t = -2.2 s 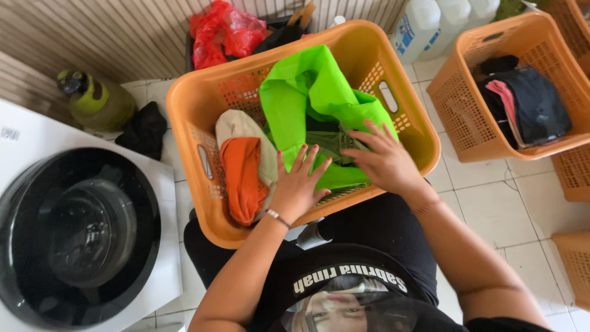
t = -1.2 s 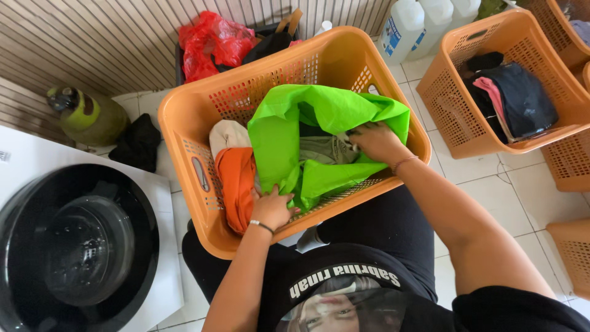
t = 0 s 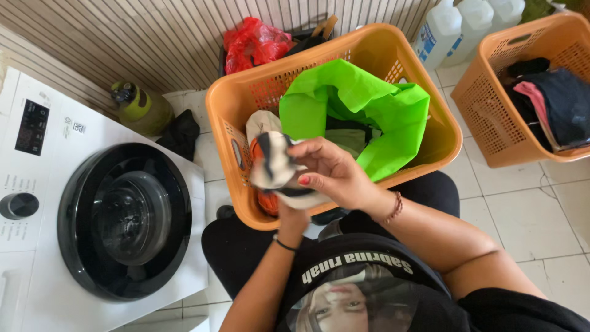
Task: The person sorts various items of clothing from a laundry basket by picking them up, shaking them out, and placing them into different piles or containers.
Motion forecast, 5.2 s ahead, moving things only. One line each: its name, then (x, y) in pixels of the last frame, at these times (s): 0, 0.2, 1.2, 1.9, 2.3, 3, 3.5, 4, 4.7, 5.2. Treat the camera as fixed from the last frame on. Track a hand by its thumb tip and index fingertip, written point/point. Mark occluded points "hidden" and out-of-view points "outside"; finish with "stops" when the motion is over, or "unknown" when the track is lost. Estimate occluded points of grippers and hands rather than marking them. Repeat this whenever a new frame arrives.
cream tank top with black trim: (284, 171) (258, 172) (289, 196) (349, 174) (328, 165) (311, 169) (306, 119) (299, 200) (308, 176) (302, 183)
left hand: (310, 185)/(293, 163) (250, 194)/(245, 170) (304, 195)/(294, 182) (320, 203)/(301, 173) (332, 187)/(330, 176) (208, 164)/(208, 152) (178, 176)/(170, 166) (303, 217)/(291, 190) (268, 165)/(272, 158) (248, 178)/(252, 168)
right hand: (311, 171)/(306, 150) (329, 149)/(324, 124) (323, 182)/(315, 180) (384, 154)/(375, 134) (365, 181)/(347, 146) (400, 151)/(393, 142) (440, 64)/(421, 51) (332, 193)/(327, 188) (365, 166)/(354, 155) (364, 146)/(360, 144)

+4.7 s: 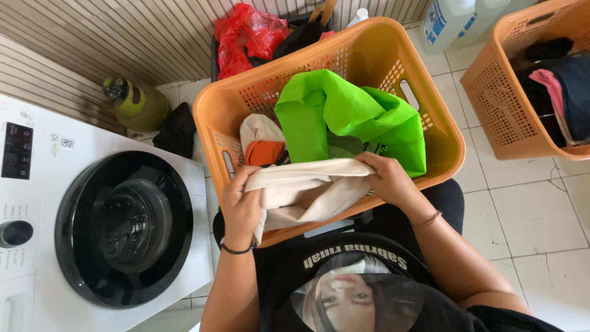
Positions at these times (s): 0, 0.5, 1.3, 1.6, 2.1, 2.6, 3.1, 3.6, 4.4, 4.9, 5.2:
cream tank top with black trim: (304, 189) (296, 203) (306, 177) (312, 183) (312, 179) (307, 180) (314, 184) (314, 189) (321, 188) (309, 180) (296, 175)
left hand: (261, 181)/(265, 173) (239, 200)/(243, 189) (267, 162)/(247, 146) (312, 180)/(314, 172) (305, 174)/(304, 173) (284, 171)/(283, 167) (309, 185)/(300, 180) (285, 162)/(286, 164) (320, 186)/(308, 171) (299, 165)/(290, 163) (266, 150)/(266, 154)
right hand: (366, 175)/(355, 162) (364, 160)/(359, 158) (331, 187)/(322, 170) (334, 179)/(324, 157) (335, 176)/(327, 155) (321, 178)/(320, 163) (337, 151)/(331, 159) (329, 157)/(329, 160) (333, 162)/(323, 166) (321, 197)/(321, 178) (335, 177)/(329, 171)

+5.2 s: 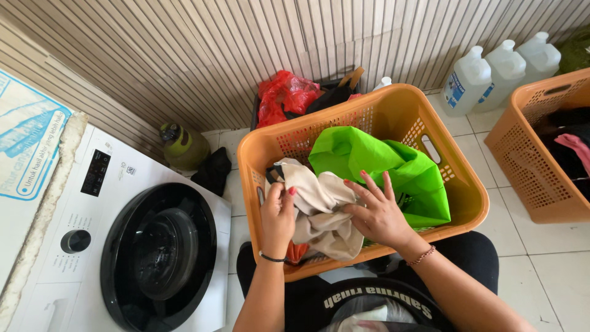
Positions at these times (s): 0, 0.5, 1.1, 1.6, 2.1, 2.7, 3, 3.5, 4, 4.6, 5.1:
cream tank top with black trim: (318, 212) (300, 217) (302, 211) (301, 212) (343, 205) (330, 207) (322, 206) (302, 195) (316, 205) (325, 208) (322, 214)
left hand: (293, 188)/(292, 192) (244, 187)/(250, 190) (260, 194)/(264, 173) (241, 195)/(243, 173) (327, 222)/(310, 200) (270, 194)/(272, 186) (245, 198)/(251, 171) (167, 211)/(185, 165) (270, 211)/(279, 160) (313, 228)/(298, 213) (329, 232)/(318, 212)
right hand: (354, 217)/(348, 211) (388, 196)/(386, 196) (319, 221)/(319, 215) (332, 196)/(330, 199) (360, 170)/(348, 166) (369, 169)/(366, 175) (364, 180)/(366, 172) (369, 196)/(368, 188) (340, 229)/(336, 200) (361, 214)/(360, 215) (352, 237)/(353, 236)

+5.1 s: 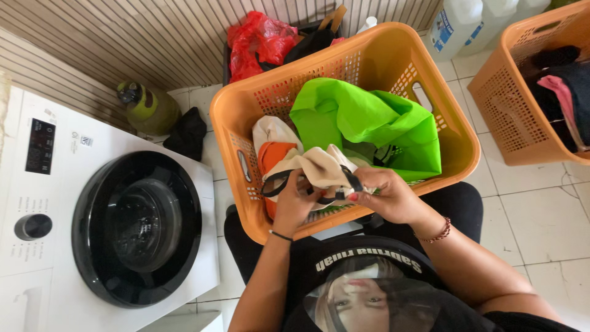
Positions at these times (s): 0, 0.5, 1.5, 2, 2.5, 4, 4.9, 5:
cream tank top with black trim: (315, 175) (307, 175) (276, 193) (295, 197) (299, 164) (297, 178) stops
left hand: (322, 192)/(309, 172) (248, 189)/(240, 179) (230, 238)/(225, 229) (237, 236)/(234, 226) (205, 197)/(203, 185) (279, 202)/(251, 183) (279, 198)/(259, 183) (279, 198)/(259, 183)
right hand: (350, 199)/(351, 197) (343, 180)/(339, 179) (287, 184)/(283, 177) (353, 181)/(360, 168) (433, 141)/(429, 141) (360, 197)/(363, 191) (360, 186)/(367, 183) (359, 184)/(365, 180)

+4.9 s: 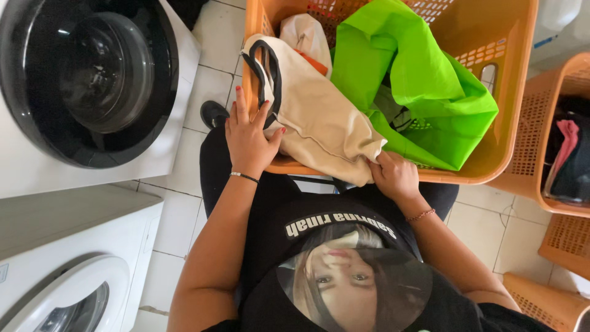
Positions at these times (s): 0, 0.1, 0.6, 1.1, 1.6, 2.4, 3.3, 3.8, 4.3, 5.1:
cream tank top with black trim: (315, 115) (315, 116) (331, 117) (311, 101) (260, 139) (322, 132) (314, 153) (321, 151) (366, 113) (285, 136)
left hand: (281, 131)/(268, 103) (281, 131)/(269, 103) (317, 137)/(304, 103) (351, 162)/(345, 138) (230, 141)/(233, 130) (209, 126)/(216, 118) (212, 156)/(216, 143) (221, 147)/(224, 136) (202, 95)/(203, 83) (215, 163)/(216, 147)
right hand: (368, 160)/(377, 161) (369, 158)/(376, 157) (397, 136)/(395, 136) (356, 204)/(347, 150) (312, 170)/(307, 141) (444, 135)/(443, 122) (430, 184)/(419, 169) (431, 172)/(420, 155) (531, 147)/(525, 125) (343, 148)/(339, 128)

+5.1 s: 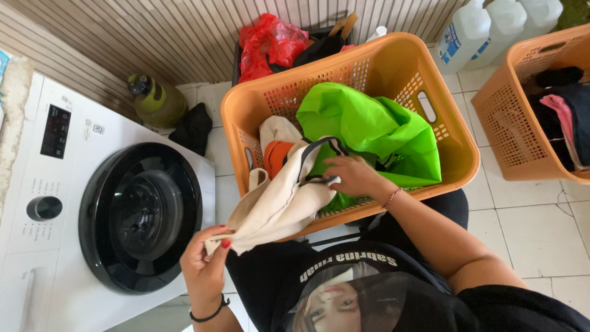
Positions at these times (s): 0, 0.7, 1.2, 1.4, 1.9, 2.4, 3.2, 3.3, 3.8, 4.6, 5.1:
cream tank top with black trim: (279, 198) (315, 175) (305, 191) (305, 196) (297, 203) (305, 188) (283, 194) (289, 160) (281, 162) stops
bright green fabric bag: (369, 136) (369, 136) (369, 136) (369, 136) (369, 136) (369, 136) (369, 136) (369, 136) (359, 147) (379, 149) (360, 151)
left hand: (229, 242)/(226, 230) (246, 210)/(228, 193) (287, 208)/(288, 199) (275, 206)/(267, 192) (271, 213)/(272, 204) (302, 215)/(274, 184) (249, 260)/(241, 240) (267, 255)/(256, 233) (319, 225)/(307, 185) (348, 144)/(348, 132) (345, 129)/(353, 132)
right hand: (332, 188)/(322, 174) (390, 134)/(386, 131) (336, 201)/(325, 176) (338, 182)/(334, 172) (331, 199)/(324, 187) (337, 190)/(323, 171) (315, 164)/(308, 148) (309, 162)/(305, 139) (365, 157)/(353, 125) (425, 101)/(420, 93) (388, 132)/(377, 130)

